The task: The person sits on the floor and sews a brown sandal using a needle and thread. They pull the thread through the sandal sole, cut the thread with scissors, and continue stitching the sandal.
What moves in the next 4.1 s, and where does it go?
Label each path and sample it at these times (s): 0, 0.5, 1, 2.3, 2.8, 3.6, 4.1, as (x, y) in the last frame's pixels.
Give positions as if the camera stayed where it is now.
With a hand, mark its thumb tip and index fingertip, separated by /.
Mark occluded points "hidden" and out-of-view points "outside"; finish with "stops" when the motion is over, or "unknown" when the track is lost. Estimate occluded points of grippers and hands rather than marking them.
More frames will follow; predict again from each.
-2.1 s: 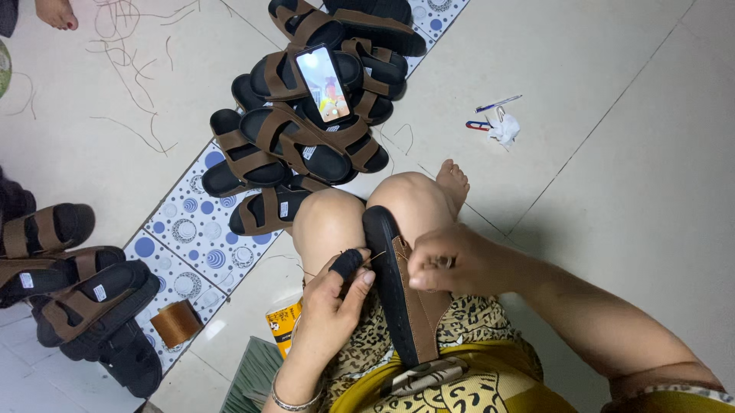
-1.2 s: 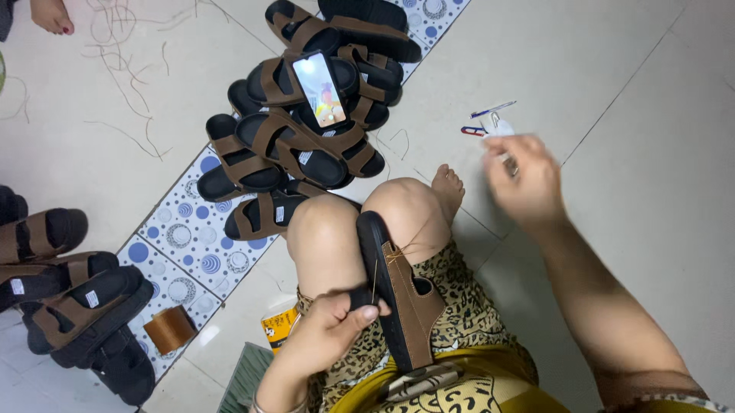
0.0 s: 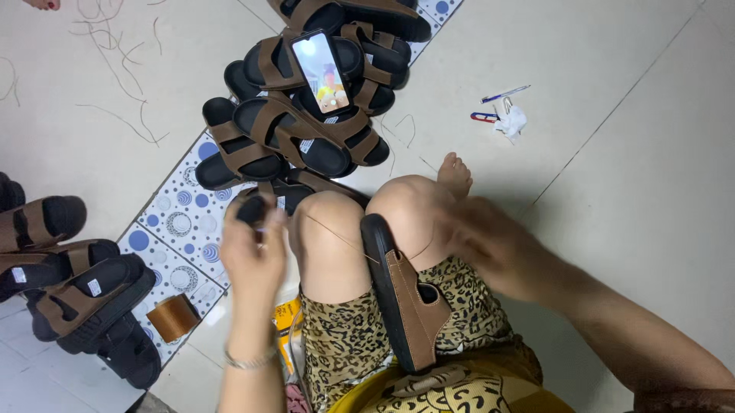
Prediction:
wooden-handled sewing awl: hidden hidden hidden (407, 254) (483, 237) (463, 286) hidden
length of brown thread: (350, 245) (373, 270) (374, 263) (383, 265) (376, 261) (338, 275) (366, 262)
left hand: (277, 208)/(266, 200) (391, 291)/(369, 217) (394, 280)/(365, 251) (378, 277)/(370, 239) (356, 265)/(350, 233) (19, 315)/(70, 270) (245, 270)/(214, 278)
right hand: (451, 244)/(433, 204) (432, 273)/(401, 254) (461, 267)/(404, 250) (445, 262)/(408, 242) (449, 248)/(431, 247) (433, 306)/(427, 312) (459, 203)/(444, 218)

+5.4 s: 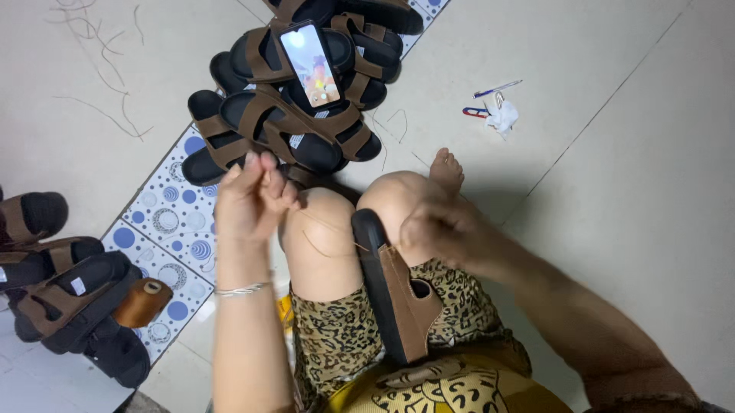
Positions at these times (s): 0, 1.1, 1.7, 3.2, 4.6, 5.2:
wooden-handled sewing awl: hidden hidden hidden (469, 234) hidden (452, 257)
length of brown thread: (345, 239) (369, 262) hidden (364, 264) (417, 221) (401, 266)
left hand: (252, 155)/(273, 164) (387, 281)/(366, 225) (389, 278)/(366, 239) (338, 269)/(333, 236) (355, 272)/(360, 289) (336, 210)/(349, 189)
right hand: (417, 224)/(415, 238) (455, 249)/(400, 245) (407, 246)/(382, 241) (438, 259)/(418, 237) (488, 140)/(473, 152) (423, 264)/(423, 270)

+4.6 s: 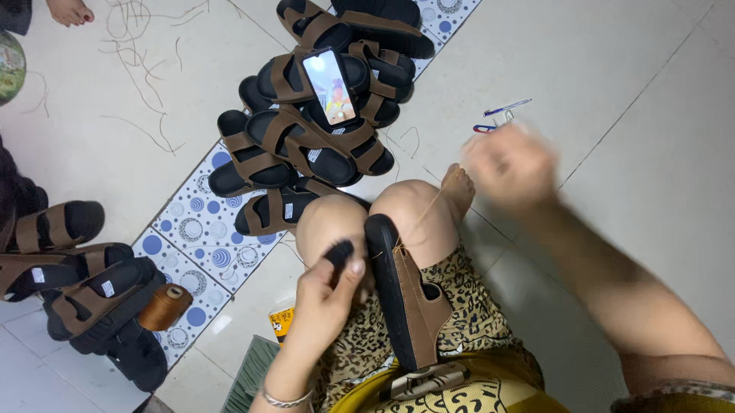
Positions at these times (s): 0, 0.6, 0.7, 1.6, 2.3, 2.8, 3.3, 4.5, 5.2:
wooden-handled sewing awl: hidden (453, 251) (450, 245) hidden hidden hidden (417, 248) (440, 242) (546, 204)
length of brown thread: (420, 218) (400, 251) (398, 243) (352, 233) (372, 253) (371, 252) (376, 252) (367, 264) (370, 267)
left hand: (362, 264)/(366, 283) (344, 201)/(356, 182) (337, 177)/(343, 160) (250, 211)/(244, 201) (391, 281)/(371, 213) (393, 275)/(368, 251) (373, 287)/(375, 286) (352, 274)/(344, 241) (313, 271)/(298, 249)
right hand: (487, 143)/(473, 155) (425, 256)/(425, 263) (418, 252)/(421, 260) (453, 231)/(433, 206) (446, 261)/(402, 249) (444, 256)/(416, 251) (412, 261)/(410, 245) (461, 255)/(414, 246) (498, 223)/(505, 166)

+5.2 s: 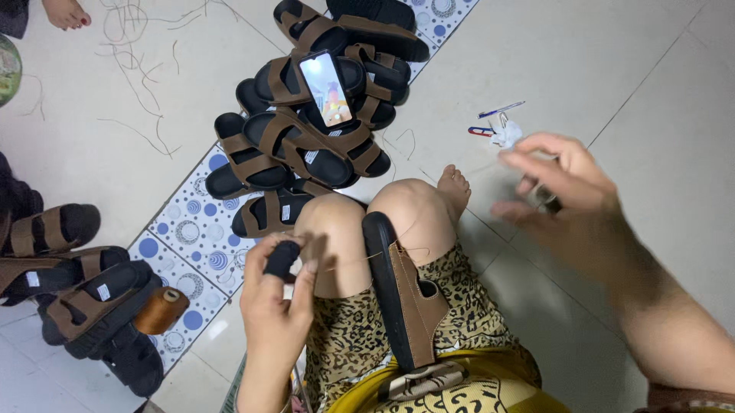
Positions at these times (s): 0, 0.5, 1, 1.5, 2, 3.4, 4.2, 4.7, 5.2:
wooden-handled sewing awl: (544, 197) (441, 224) (485, 200) (532, 174) (454, 239) (500, 181) (499, 214) (498, 236) (498, 236)
red thread snips: (503, 120) (503, 120) (503, 120) (503, 120) (503, 120) (503, 120) (498, 140) (506, 197) (504, 202)
crumpled white tissue: (506, 134) (506, 134) (506, 134) (506, 134) (506, 134) (506, 134) (505, 147) (524, 198) (522, 211)
small red and blue cutter: (480, 131) (480, 131) (480, 131) (480, 131) (480, 131) (480, 131) (479, 150) (486, 270) (486, 270)
length of brown thread: (370, 257) (397, 233) (396, 234) (405, 232) (368, 215) (423, 231) stops
left hand: (313, 264)/(298, 241) (391, 244)/(387, 246) (384, 234)/(383, 238) (373, 300)/(390, 296) (337, 162)/(342, 151) (346, 220)/(332, 201) (321, 248)/(304, 232) (342, 218)/(327, 199) (343, 205)/(328, 196)
right hand: (497, 217)/(504, 160) (408, 232)/(407, 215) (411, 238)/(403, 235) (504, 157)/(493, 161) (421, 238)/(418, 245) (484, 168)/(479, 169) (496, 166)/(496, 150) (505, 212)/(505, 210) (494, 209)/(500, 213)

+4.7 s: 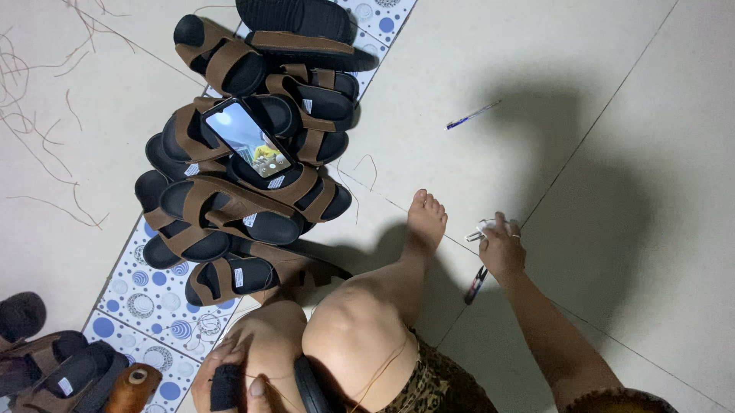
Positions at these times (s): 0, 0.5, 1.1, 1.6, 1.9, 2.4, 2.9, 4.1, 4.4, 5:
brown sandal with black sole: (315, 387) (315, 387) (315, 387) (315, 387) (315, 387) (315, 387) (315, 387) outside outside outside
wooden-handled sewing awl: (475, 283) (475, 283) (463, 303) (461, 371) outside outside outside hidden hidden hidden
red thread snips: (482, 232) (482, 231) (456, 272) (454, 280) (442, 339) (398, 412) outside outside outside outside
crumpled white tissue: (503, 228) (504, 237) (498, 263) stops
length of brown thread: (385, 367) (385, 367) (385, 367) (385, 367) (385, 367) (364, 363) outside hidden hidden hidden
left hand: (260, 381)/(248, 336) (254, 376)/(241, 348) (250, 410)/(236, 376) outside outside outside outside outside outside outside
right hand: (484, 240)/(485, 236) (473, 232)/(481, 235) (458, 289)/(452, 274) (448, 283)/(445, 276) (439, 354)/(430, 308) (406, 392)/(380, 366) outside (357, 411)/(341, 389) outside/(338, 397) (363, 404)/(342, 390)

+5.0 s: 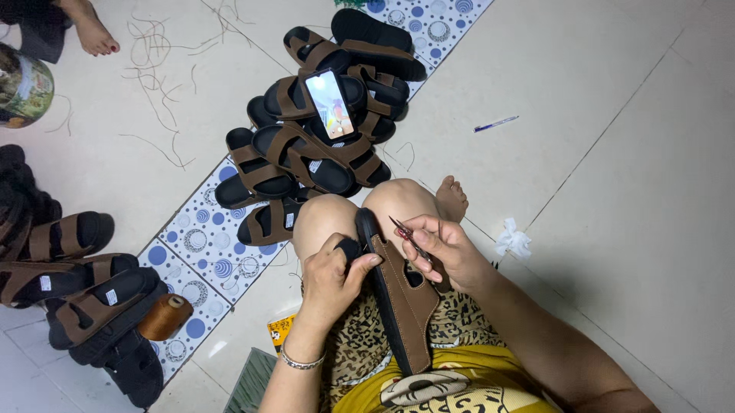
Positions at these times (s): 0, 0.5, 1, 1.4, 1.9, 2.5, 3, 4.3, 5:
brown sandal with black sole: (397, 291) (406, 286) (412, 286) (416, 272) (413, 264) (344, 274) (338, 266) (64, 297) (64, 297)
wooden-handled sewing awl: hidden hidden (472, 214) (476, 250) (449, 248) (453, 301) (448, 286) (460, 281) (491, 232)
red thread snips: (407, 235) (400, 238) (428, 218) (448, 204) (417, 235) (456, 235) (440, 230) (449, 226) (482, 201)
left hand: (376, 258)/(349, 274) (369, 253)/(366, 258) (368, 248)/(360, 260) (407, 298)/(377, 313) (429, 351)/(394, 343) (339, 335)/(351, 311) (328, 329)/(340, 309) (307, 248)/(307, 254) (299, 227)/(283, 238)
right hand: (417, 231)/(399, 231) (403, 245)/(406, 224) (399, 227)/(397, 230) (451, 205)/(447, 208) (423, 237)/(416, 238) (478, 236)/(437, 239) (448, 227)/(429, 231) (460, 219)/(436, 222) (485, 200)/(485, 200)

